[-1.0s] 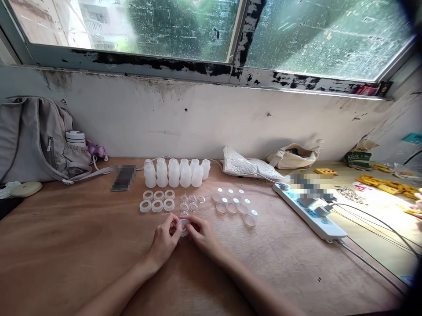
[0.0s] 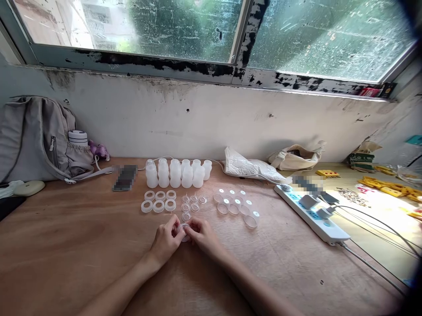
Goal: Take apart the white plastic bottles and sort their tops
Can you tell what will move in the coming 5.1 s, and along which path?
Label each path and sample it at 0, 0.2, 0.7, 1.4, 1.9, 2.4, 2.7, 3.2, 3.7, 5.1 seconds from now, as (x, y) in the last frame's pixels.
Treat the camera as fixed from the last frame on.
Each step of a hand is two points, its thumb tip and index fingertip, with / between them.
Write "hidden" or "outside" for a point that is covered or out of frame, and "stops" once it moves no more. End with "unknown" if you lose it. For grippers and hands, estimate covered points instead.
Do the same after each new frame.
white screw ring: (185, 233) (183, 227) (183, 229) (183, 224) (183, 226) (183, 227) (184, 225) (183, 230) (183, 232) (179, 229)
clear bottle nipple: (185, 230) (183, 225) (183, 226) (183, 221) (183, 225) (183, 225) (184, 222) (183, 227) stops
left hand: (183, 227)/(180, 230) (182, 224)/(181, 225) (183, 222)/(181, 226) (185, 226)/(185, 219) (185, 228)/(183, 223) (185, 228)/(183, 224) (185, 227)/(184, 221) (184, 227)/(184, 226) (184, 226)/(184, 228) (182, 227)/(183, 223)
right hand: (184, 226)/(183, 231) (184, 225)/(182, 222) (182, 225)/(182, 224) (186, 222)/(185, 219) (185, 225)/(186, 225) (186, 228)/(185, 225) (188, 226)/(186, 223) (186, 226)/(188, 229) (186, 227)/(189, 230) (187, 220)/(187, 224)

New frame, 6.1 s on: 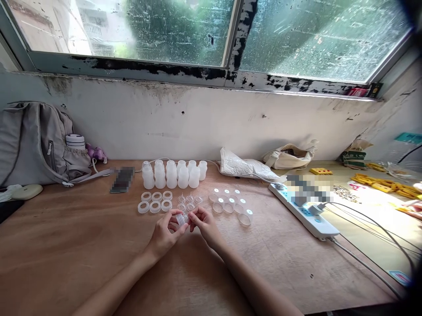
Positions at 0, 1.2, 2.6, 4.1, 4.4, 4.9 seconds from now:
white plastic bottle: (183, 177) (167, 209) (171, 221) (173, 228) (174, 226) (177, 228)
white screw ring: (181, 219) (197, 207) (188, 211) (188, 218) stops
clear bottle nipple: (187, 218) (201, 206) (194, 209) (193, 214) stops
left hand: (186, 224)/(183, 213) (165, 206)/(164, 204) (171, 227)/(174, 211) (177, 229)/(179, 220) (177, 231)/(176, 217) (183, 237)/(181, 221)
right hand: (191, 212)/(192, 217) (204, 202)/(205, 207) (199, 208)/(197, 207) (190, 217)/(191, 215) (191, 214)/(188, 213) (189, 217)/(187, 212)

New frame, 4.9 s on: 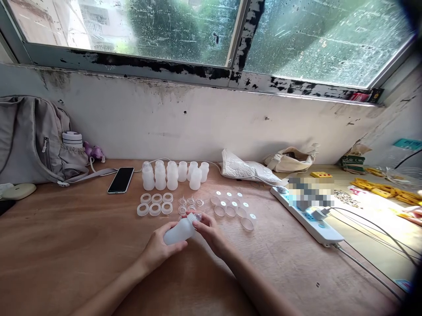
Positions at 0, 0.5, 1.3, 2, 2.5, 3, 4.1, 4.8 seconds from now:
white plastic bottle: (178, 233) (187, 254) (172, 226) (174, 226) (178, 229) (175, 224) (175, 227) (175, 228)
white screw ring: (193, 222) (200, 228) (183, 211) (186, 215) (190, 218) (188, 213) (191, 220) (191, 221)
clear bottle nipple: (198, 218) (205, 220) (186, 207) (190, 210) (195, 213) (195, 207) (197, 217) (198, 218)
clear dome cap: (249, 223) (249, 223) (249, 223) (249, 223) (250, 222) (208, 206) (200, 217) (200, 217)
left hand: (185, 243)/(183, 225) (189, 258)/(199, 253) (175, 234)/(174, 217) (178, 233)/(176, 215) (182, 238)/(178, 218) (178, 232)/(176, 216) (176, 235)/(177, 216) (177, 237)/(176, 218)
right hand: (192, 222)/(189, 216) (196, 227)/(189, 221) (173, 206)/(176, 207) (185, 216)/(188, 208) (248, 219)/(252, 215) (211, 210)/(208, 199) (202, 218)/(201, 211) (200, 220)/(198, 211)

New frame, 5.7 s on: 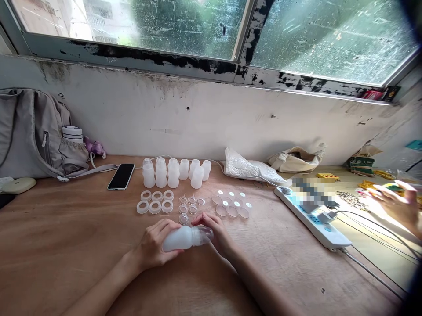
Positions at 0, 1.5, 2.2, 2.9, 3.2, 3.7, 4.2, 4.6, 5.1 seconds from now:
white plastic bottle: (177, 240) (192, 184) (183, 178) stops
white screw ring: (196, 236) (204, 175) (185, 168) stops
clear bottle nipple: (203, 235) (210, 172) hidden hidden (186, 162) stops
clear dome cap: (205, 235) (210, 173) (186, 163) stops
white screw ring: (167, 206) (167, 206) (167, 206) (166, 219) (170, 221) (174, 222) (174, 222) (174, 227) (176, 230)
clear bottle nipple: (184, 219) (184, 219) (184, 219) (184, 219) (183, 217) (188, 214) (180, 220) (179, 225) (176, 229)
left hand: (179, 249)/(181, 228) (161, 213)/(159, 199) (166, 222)/(168, 210) (168, 225)/(169, 222) (169, 227)/(175, 214) (175, 229)/(175, 217) (177, 230)/(177, 215) (177, 232)/(179, 217) (175, 236)/(173, 236)
right hand: (203, 214)/(196, 224) (204, 173)/(206, 169) (183, 167)/(185, 161) (188, 174)/(191, 164) (185, 216)/(186, 214) (185, 219)/(184, 209) (183, 223)/(179, 213) (183, 222)/(181, 226) (182, 226)/(176, 219)

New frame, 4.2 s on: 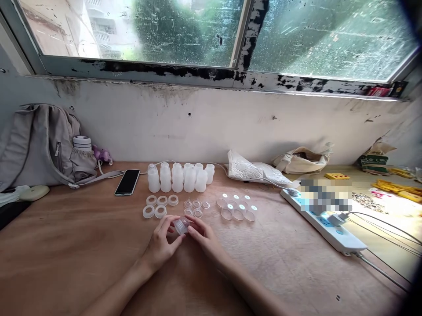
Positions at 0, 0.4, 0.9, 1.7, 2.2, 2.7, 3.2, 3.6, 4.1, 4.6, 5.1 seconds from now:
white screw ring: (180, 226) (180, 231) (182, 235) (182, 237) (182, 238) (183, 242) (183, 236) (183, 235) (183, 240) (183, 241) (182, 234)
clear bottle nipple: (185, 224) (185, 229) (182, 234) (182, 234) (182, 235) (183, 238) (183, 233) (183, 233) (183, 236) (183, 237) (182, 231)
left hand: (183, 235)/(183, 220) (183, 237)/(184, 222) (182, 240)/(179, 241) (180, 236)/(178, 238) (182, 233)/(182, 231) (181, 237)/(180, 241) (181, 231)/(180, 233) (182, 232)/(182, 233) (182, 236)/(180, 238) (181, 238)/(179, 238) (179, 231)/(179, 230)
right hand: (189, 227)/(184, 217) (189, 226)/(187, 230) (188, 230)/(182, 223) (185, 235)/(184, 236) (184, 232)/(180, 232) (185, 235)/(182, 234) (185, 231)/(184, 228) (184, 233)/(183, 230) (185, 235)/(181, 234) (185, 237)/(182, 237) (185, 234)/(181, 230)

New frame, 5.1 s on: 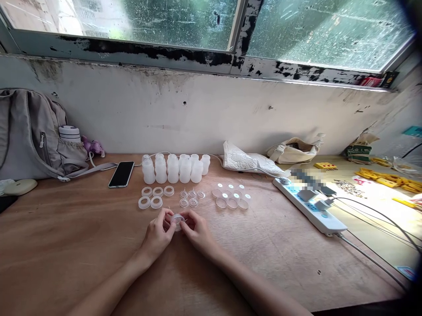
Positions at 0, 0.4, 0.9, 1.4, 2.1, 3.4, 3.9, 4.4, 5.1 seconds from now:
white plastic bottle: (196, 172) (196, 172) (196, 172) (196, 172) (196, 172) (196, 173) (198, 202) (187, 215) (190, 215)
white screw ring: (177, 222) (178, 226) (178, 228) (176, 224) (177, 226) (174, 227) (170, 213) (169, 208) (171, 210)
clear bottle nipple: (177, 219) (178, 223) (178, 224) (176, 217) (180, 221) (174, 224) (166, 212) (163, 208) (164, 208)
left hand: (175, 220)/(174, 219) (176, 223)/(176, 225) (177, 224)/(176, 226) (174, 224)/(173, 215) (177, 226)/(178, 217) (179, 227)/(178, 222) (169, 209)/(172, 207) (165, 204)/(168, 205) (168, 208)/(171, 203)
right hand: (181, 222)/(176, 219) (182, 224)/(178, 224) (181, 224)/(181, 227) (182, 220)/(180, 216) (183, 218)/(182, 218) (193, 176)/(200, 174) (199, 207)/(202, 197) (191, 223)/(190, 207) (193, 216)/(192, 210)

